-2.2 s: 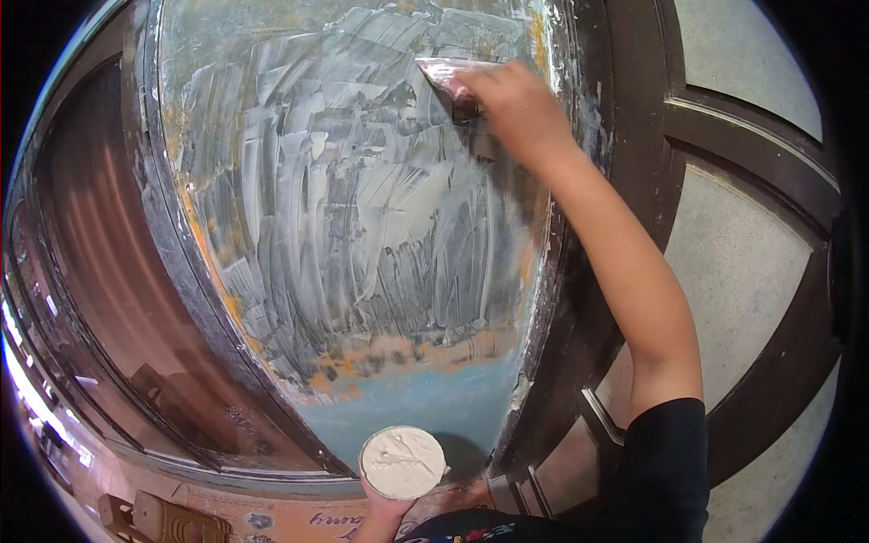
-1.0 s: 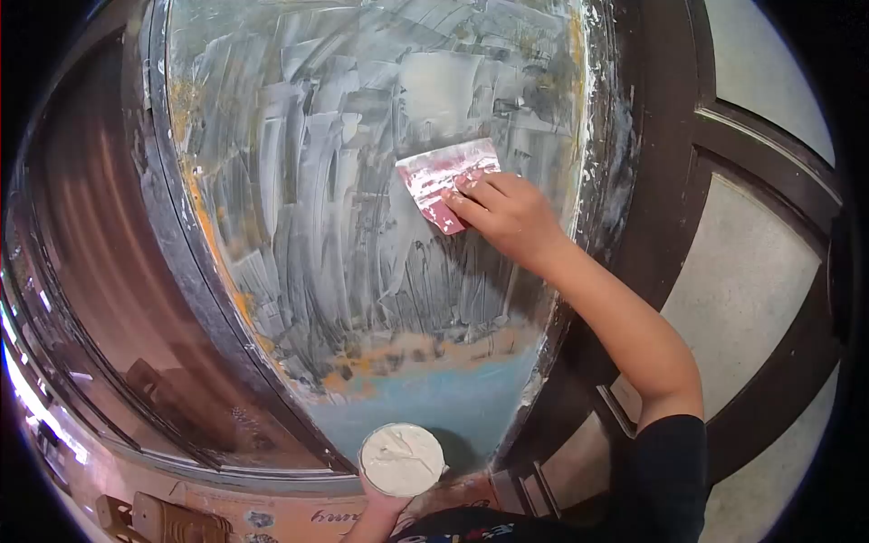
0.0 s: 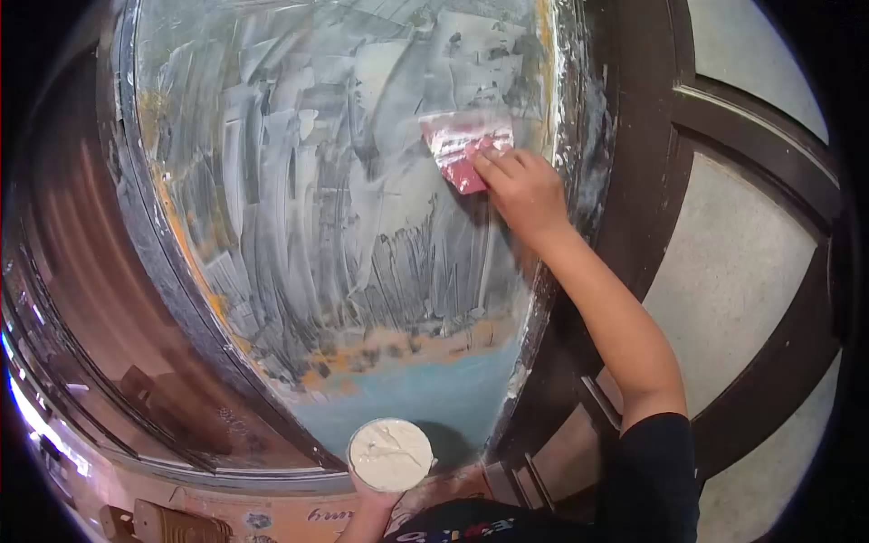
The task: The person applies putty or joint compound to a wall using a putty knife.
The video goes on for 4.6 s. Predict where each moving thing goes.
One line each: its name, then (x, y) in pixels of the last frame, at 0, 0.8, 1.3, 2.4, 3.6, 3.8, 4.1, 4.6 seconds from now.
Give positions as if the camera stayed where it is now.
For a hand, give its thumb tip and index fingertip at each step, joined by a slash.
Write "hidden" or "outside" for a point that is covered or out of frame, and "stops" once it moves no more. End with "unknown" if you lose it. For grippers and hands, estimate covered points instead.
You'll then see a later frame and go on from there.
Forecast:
red plastic putty knife: (467, 152) (492, 47) (498, 106) (322, 411) (178, 183) (152, 110) (180, 187) (194, 212)
round tub of white putty: (390, 455) (395, 457) (390, 453) (319, 447) (271, 458) (267, 460) (275, 462) (282, 460)
left hand: (354, 446)/(387, 427) (356, 447)/(392, 426) (356, 448)/(381, 428) (279, 440)/(304, 413) (237, 452)/(262, 429) (232, 452)/(259, 429) (240, 455)/(264, 433) (247, 453)/(273, 434)
right hand: (500, 173)/(482, 154) (540, 80)/(513, 51) (524, 141)/(501, 110) (326, 401)/(320, 383) (196, 209)/(178, 200) (182, 118)/(158, 115) (203, 208)/(179, 204) (214, 235)/(196, 227)

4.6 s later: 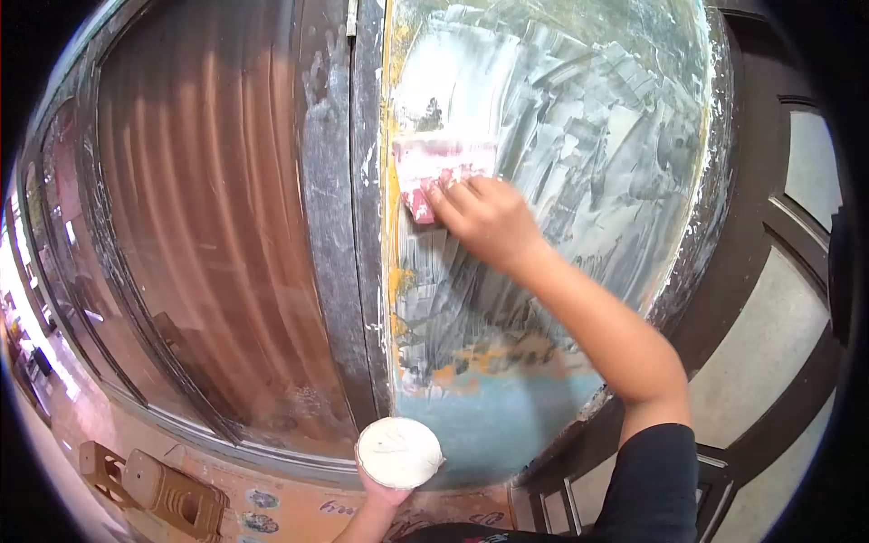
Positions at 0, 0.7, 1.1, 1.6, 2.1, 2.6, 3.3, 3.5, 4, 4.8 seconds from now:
red plastic putty knife: (439, 176) (450, 224) (433, 186) (488, 181) (467, 352) (504, 345) (545, 311) (524, 350) (540, 376) (534, 400)
round tub of white putty: (399, 452) (394, 467) (398, 463) (397, 463) (398, 466) (409, 463) (445, 461) (449, 463) (469, 447) (507, 433)
left hand: (357, 442)/(392, 424) (355, 454)/(389, 437) (361, 452)/(392, 434) (359, 451)/(395, 434) (362, 454)/(393, 438) (377, 450)/(410, 434) (415, 452)/(444, 434) (416, 450)/(448, 435) (436, 434)/(469, 416) (473, 423)/(502, 398)
right hand: (455, 208)/(437, 192) (473, 247)/(451, 234) (442, 215)/(427, 197) (505, 216)/(488, 194) (482, 373)/(470, 364) (496, 369)/(491, 358) (541, 343)/(535, 327) (517, 369)/(511, 359) (552, 381)/(552, 365) (545, 396)/(539, 371)

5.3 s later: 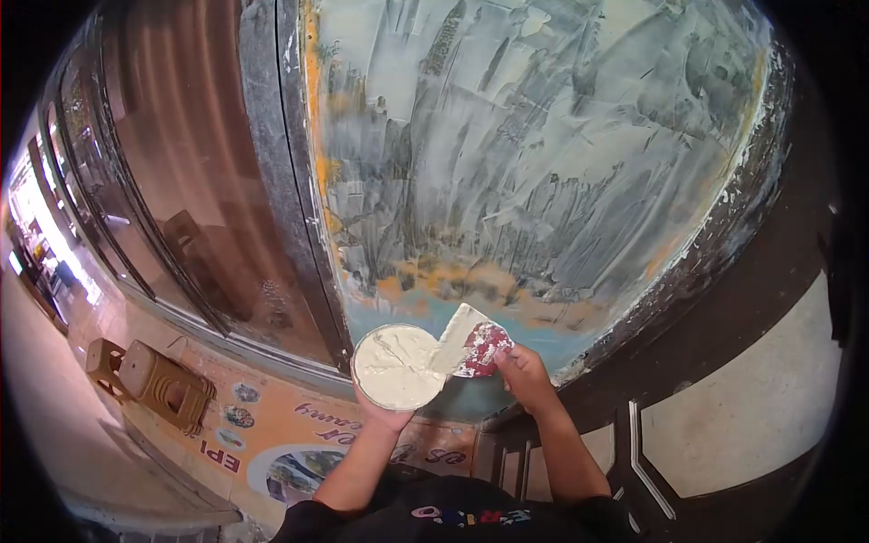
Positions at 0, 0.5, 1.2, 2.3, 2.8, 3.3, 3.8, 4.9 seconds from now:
red plastic putty knife: (471, 345) (423, 360) (378, 325) (383, 231) (385, 268) (402, 277) (402, 282) (386, 207)
round tub of white putty: (399, 367) (374, 357) (321, 340) (276, 337) (281, 344) (286, 345) (294, 357) (292, 362)
left hand: (357, 357)/(392, 333) (337, 339)/(374, 322) (290, 322)/(326, 308) (249, 316)/(282, 306) (256, 323)/(288, 314) (259, 324)/(293, 315) (265, 334)/(299, 325) (265, 340)/(303, 332)
right hand: (499, 352)/(489, 357) (462, 365)/(442, 355) (386, 336)/(399, 313) (389, 252)/(388, 249) (394, 284)/(389, 287) (409, 290)/(405, 293) (408, 293)/(405, 302) (400, 225)/(389, 245)

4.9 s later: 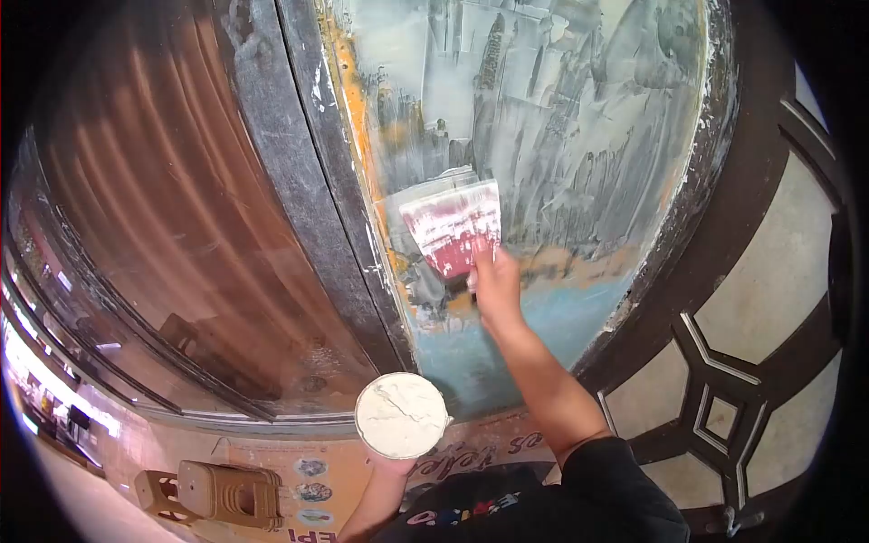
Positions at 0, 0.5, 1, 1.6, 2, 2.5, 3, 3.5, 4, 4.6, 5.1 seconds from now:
red plastic putty knife: (455, 228) (442, 245) (458, 311) (485, 292) (509, 339) (526, 322) (590, 290) (583, 333) (561, 323) (524, 310) (530, 316)
round tub of white putty: (401, 415) (393, 418) (388, 414) (398, 411) (425, 406) (466, 399) (526, 373) (566, 363) (518, 365) (469, 375) (471, 375)
left hand: (363, 409)/(397, 383) (357, 410)/(386, 385) (353, 408)/(384, 384) (363, 404)/(392, 380) (388, 397)/(422, 374) (426, 394)/(457, 368) (495, 366)/(523, 341) (533, 358)/(554, 332) (484, 362)/(505, 334) (431, 371)/(461, 344) (430, 370)/(464, 343)
right hand: (476, 240)/(469, 263) (462, 270)/(454, 285) (476, 324)/(475, 342) (503, 305)/(499, 325) (523, 348)/(517, 367) (545, 326)/(541, 337) (606, 302)/(601, 300) (588, 321)/(583, 311) (580, 328)/(578, 319) (535, 315)/(531, 323) (545, 318)/(536, 324)

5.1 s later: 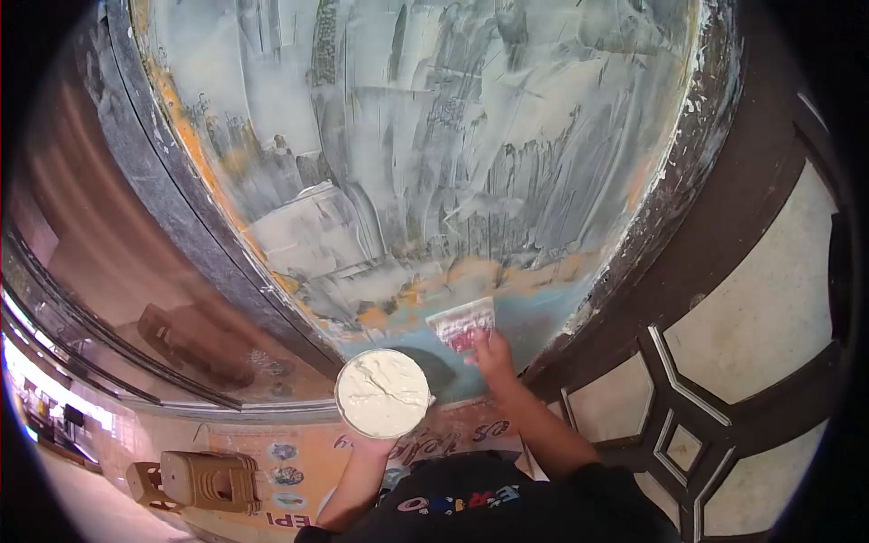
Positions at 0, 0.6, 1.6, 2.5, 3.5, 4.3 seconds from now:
red plastic putty knife: (463, 324) (476, 357) (515, 340) (506, 359) (539, 182) (530, 272)
round tub of white putty: (383, 394) (392, 406) (455, 388) (438, 401) (396, 405) (385, 407)
left hand: (339, 387)/(375, 360) (353, 397)/(384, 372) (414, 377)/(451, 351) (399, 390)/(432, 365) (357, 395)/(391, 371) (347, 397)/(382, 370)
right hand: (479, 329)/(471, 333) (492, 356)/(484, 365) (540, 345)/(535, 360) (533, 351)/(527, 326) (559, 205)/(546, 199) (548, 285)/(536, 284)

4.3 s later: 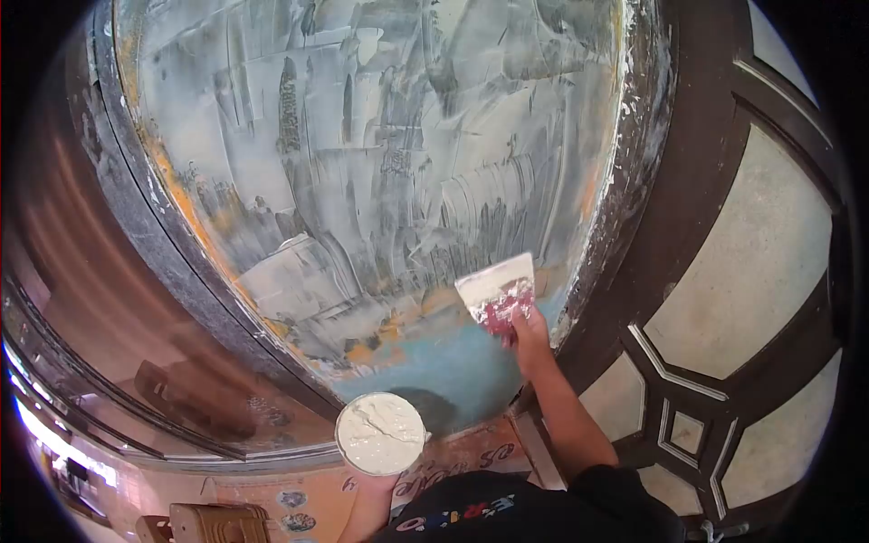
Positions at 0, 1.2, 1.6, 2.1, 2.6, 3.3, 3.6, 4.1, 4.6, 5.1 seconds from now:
red plastic putty knife: (498, 293) (507, 348) (531, 330) (495, 285) (511, 303) (503, 266) (480, 351) (511, 327) (537, 296) (549, 307)
round tub of white putty: (380, 434) (418, 438) (452, 432) (435, 437) (415, 438) (385, 439) (392, 437) (411, 436) (449, 428) (478, 411)
left hand: (343, 428)/(374, 401) (379, 434)/(405, 408) (413, 433)/(438, 404) (396, 436)/(419, 410) unknown
right hand: (516, 302)/(505, 303) (537, 341)/(518, 330) (549, 328)/(542, 298) (508, 299)/(508, 293) (528, 310)/(521, 305) (526, 276)/(515, 273) (494, 353)/(488, 354) (522, 331)/(515, 336) (547, 296)/(539, 309) (564, 325)/(560, 314)

